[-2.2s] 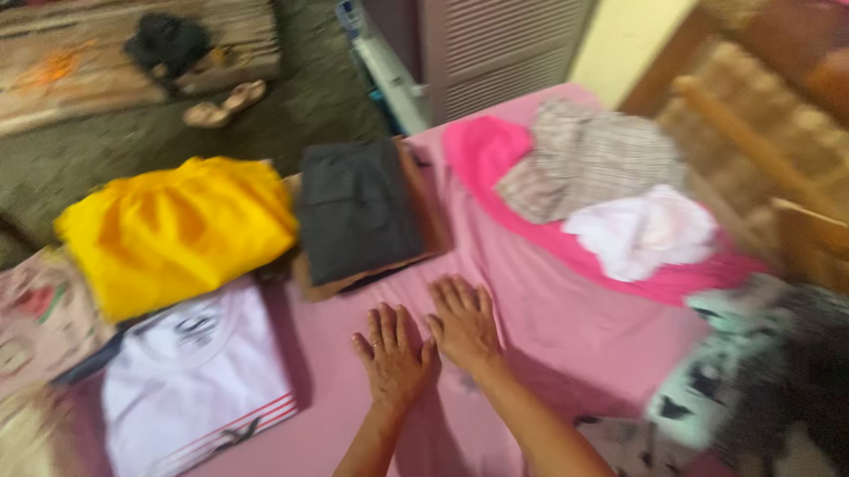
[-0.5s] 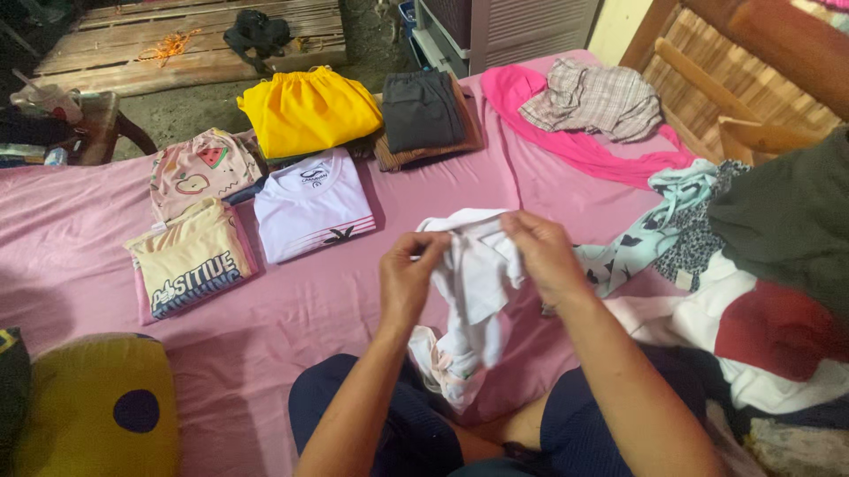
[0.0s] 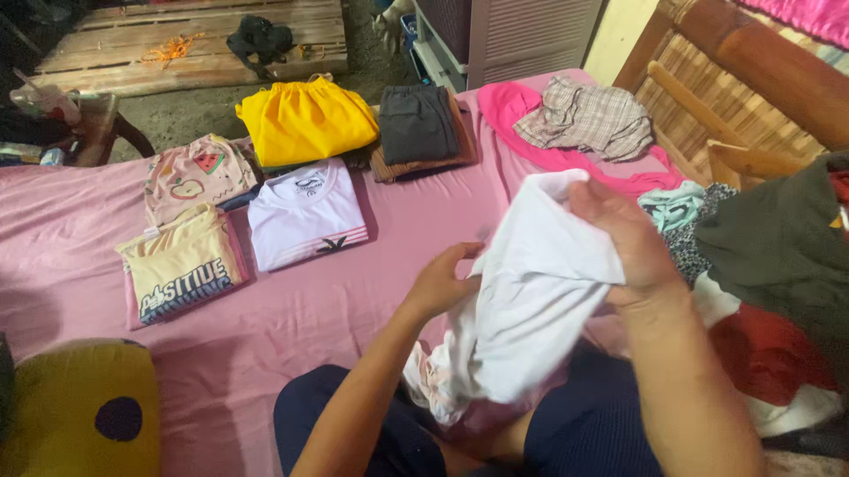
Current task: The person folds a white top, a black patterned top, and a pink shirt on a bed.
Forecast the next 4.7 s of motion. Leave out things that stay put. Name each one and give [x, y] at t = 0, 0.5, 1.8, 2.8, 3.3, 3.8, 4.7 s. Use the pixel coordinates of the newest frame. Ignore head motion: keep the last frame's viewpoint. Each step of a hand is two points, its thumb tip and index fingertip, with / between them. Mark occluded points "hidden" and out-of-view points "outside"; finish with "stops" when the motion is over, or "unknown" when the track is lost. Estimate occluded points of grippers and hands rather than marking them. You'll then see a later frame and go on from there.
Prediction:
white printed tank top: [520, 294] [492, 330] [487, 282] [493, 253] [491, 261] [460, 213] [476, 265]
left hand: [479, 274]/[484, 244] [499, 235]/[504, 209] [464, 245]/[459, 214] [492, 216]/[523, 225] [407, 284]/[405, 279] [376, 239]/[379, 241] [433, 253]/[422, 244]
right hand: [572, 194]/[542, 195] [489, 291]/[486, 277] [502, 246]/[496, 238] [482, 264]/[472, 256] [653, 153]/[649, 168] [629, 115]/[629, 108] [455, 376]/[459, 363]

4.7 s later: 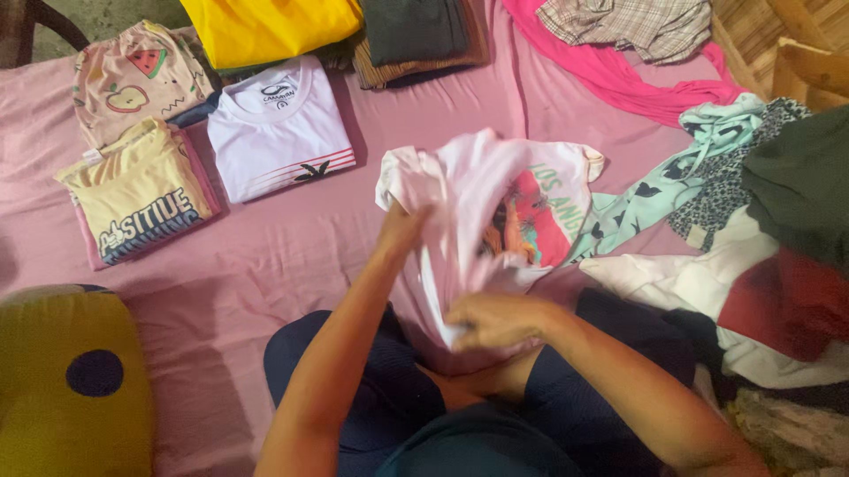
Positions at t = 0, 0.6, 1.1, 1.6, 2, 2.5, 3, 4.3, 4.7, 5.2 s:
white printed tank top: [484, 219] [473, 237] [486, 233] [488, 224] [498, 243] [497, 252] [520, 223] [549, 191] [512, 144] [476, 154]
left hand: [432, 199]/[419, 184] [409, 194]/[428, 184] [456, 268]/[453, 263] [466, 254]/[469, 216] [484, 222]/[480, 212] [502, 239]/[489, 210] [389, 180]/[383, 170] [383, 192]/[394, 193] [238, 136]/[242, 125] [175, 41]/[184, 41]
right hand: [458, 348]/[463, 331] [472, 221]/[477, 208] [490, 231]/[492, 218] [493, 244]/[492, 233] [508, 220]/[506, 213] [516, 227]/[513, 219] [683, 115]/[681, 111] [708, 117]/[729, 63] [833, 76]/[825, 67] outside

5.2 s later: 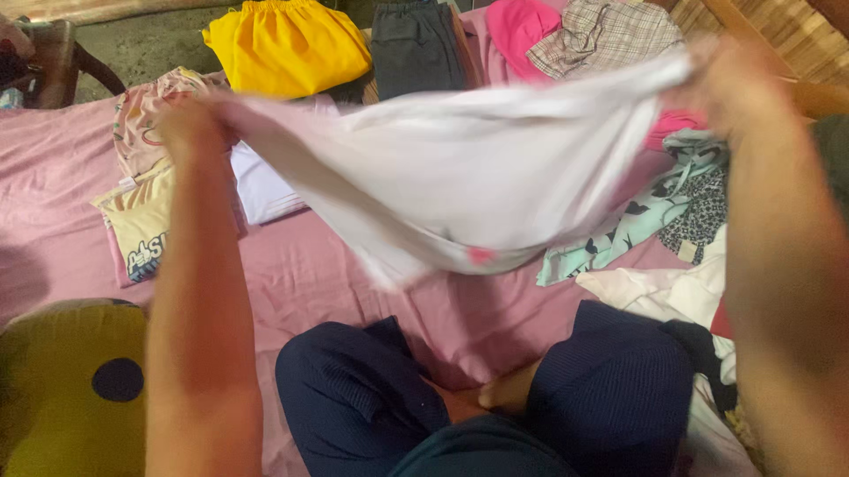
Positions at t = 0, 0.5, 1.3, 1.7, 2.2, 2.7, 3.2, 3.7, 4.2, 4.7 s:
white printed tank top: [464, 172] [466, 56] [524, 156] [463, 167] [419, 50] [437, 180] [431, 192] [431, 207] [432, 203] [438, 200]
left hand: [221, 83]/[227, 84] [230, 72]/[171, 53] [405, 220]/[402, 207] [250, 94]/[271, 96] [189, 13]/[190, 19] [337, 276]/[339, 267] [352, 207]/[351, 222] [351, 246]/[340, 249] [341, 245]/[331, 245] [378, 210]/[379, 203]
right hand: [691, 40]/[682, 35] [606, 63]/outside [582, 120]/[591, 108] [688, 34]/[704, 35] outside [577, 267]/[577, 256] [542, 199]/[544, 211] [535, 233]/[548, 239] [549, 231]/[560, 236] [527, 189]/[534, 190]

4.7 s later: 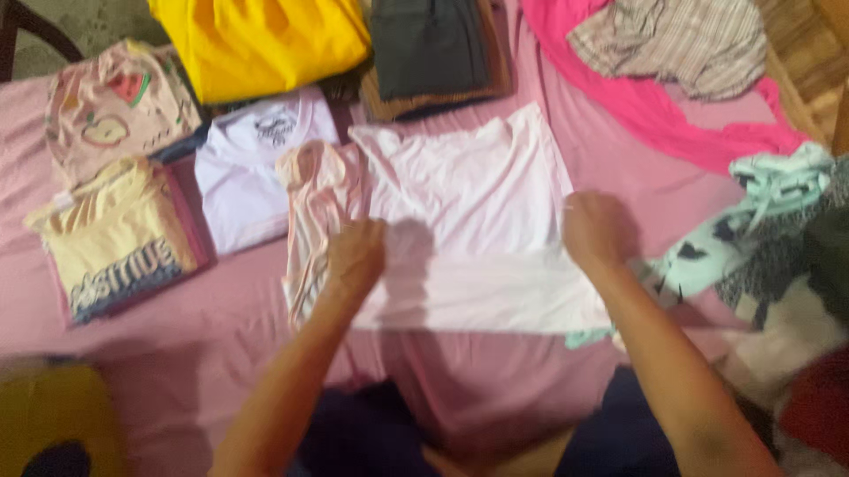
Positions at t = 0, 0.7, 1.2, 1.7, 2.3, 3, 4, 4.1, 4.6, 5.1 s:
white printed tank top: [451, 225] [448, 239] [442, 238] [444, 239] [449, 262] [530, 253] [535, 267] [531, 269] [526, 266] [530, 262]
left hand: [375, 237]/[377, 228] [385, 146]/[359, 134] [365, 159]/[349, 136] [347, 154]/[341, 144] [332, 274]/[340, 260] [563, 284]/[556, 236] [415, 249]/[403, 245] [401, 233]/[399, 231] [305, 289]/[298, 282] [300, 316]/[295, 309]
right hand: [565, 214]/[573, 216] [540, 119]/[548, 126] [541, 116]/[553, 119] [531, 137]/[542, 128] [592, 260]/[594, 248] [685, 233]/[679, 219] [466, 249]/[466, 225] [464, 253]/[463, 228] [471, 242]/[472, 220] [470, 242]/[471, 222]

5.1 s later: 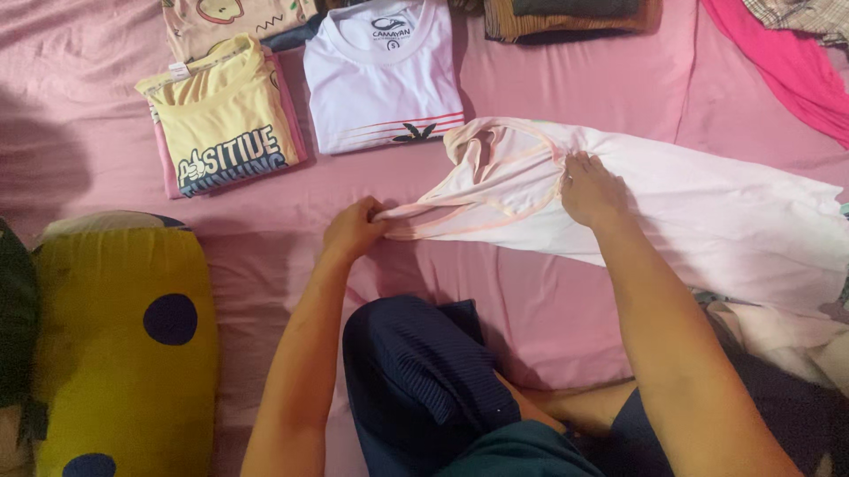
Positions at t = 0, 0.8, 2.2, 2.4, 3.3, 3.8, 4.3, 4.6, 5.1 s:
left hand: [386, 221]/[380, 214] [459, 133]/[446, 130] [400, 201]/[393, 192] [399, 221]/[404, 219] [399, 199]/[379, 176] [519, 211]/[523, 201] [517, 211]/[514, 202] [413, 219]/[401, 184] [423, 196]/[413, 189]
right hand: [567, 178]/[570, 158] [545, 180]/[553, 149] [486, 233]/[485, 217] [481, 242]/[478, 228] [475, 259]/[469, 222] [541, 224]/[544, 202] [549, 207]/[558, 203] [473, 146]/[471, 122] [448, 74]/[452, 69]

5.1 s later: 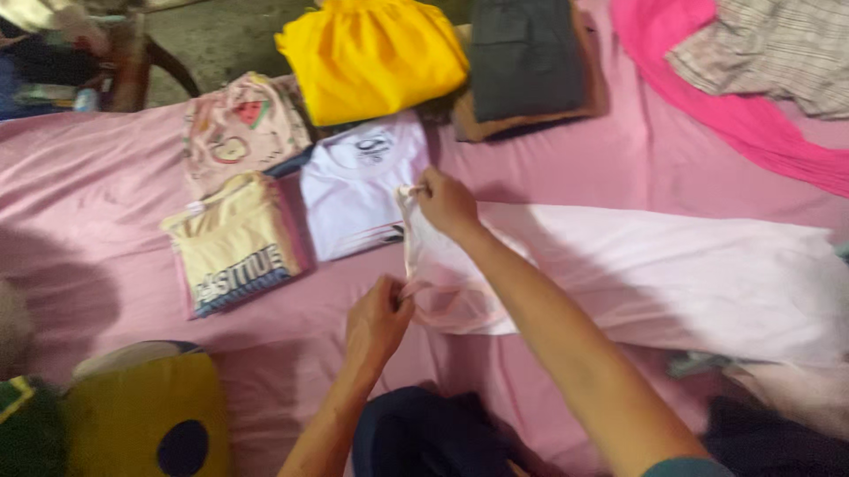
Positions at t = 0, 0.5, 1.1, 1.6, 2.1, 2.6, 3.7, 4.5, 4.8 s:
white printed tank top: [610, 276] [647, 285] [656, 283] [658, 281] [646, 278] [627, 282] [579, 267] [583, 278] [584, 267]
left hand: [412, 297]/[402, 291] [651, 310]/[649, 288] [632, 318]/[627, 307] [652, 343]/[648, 308] [690, 317]/[688, 277] [730, 301]/[711, 271] [585, 263]/[591, 240] [570, 300]/[529, 245] [565, 327]/[519, 266]
right hand: [422, 189]/[424, 184] [615, 210]/[604, 210] [623, 219]/[618, 210] [645, 229]/[662, 208] [717, 263]/[754, 246] [764, 280]/[789, 272] [603, 256]/[608, 226] [611, 263]/[649, 231] [612, 302]/[663, 274]

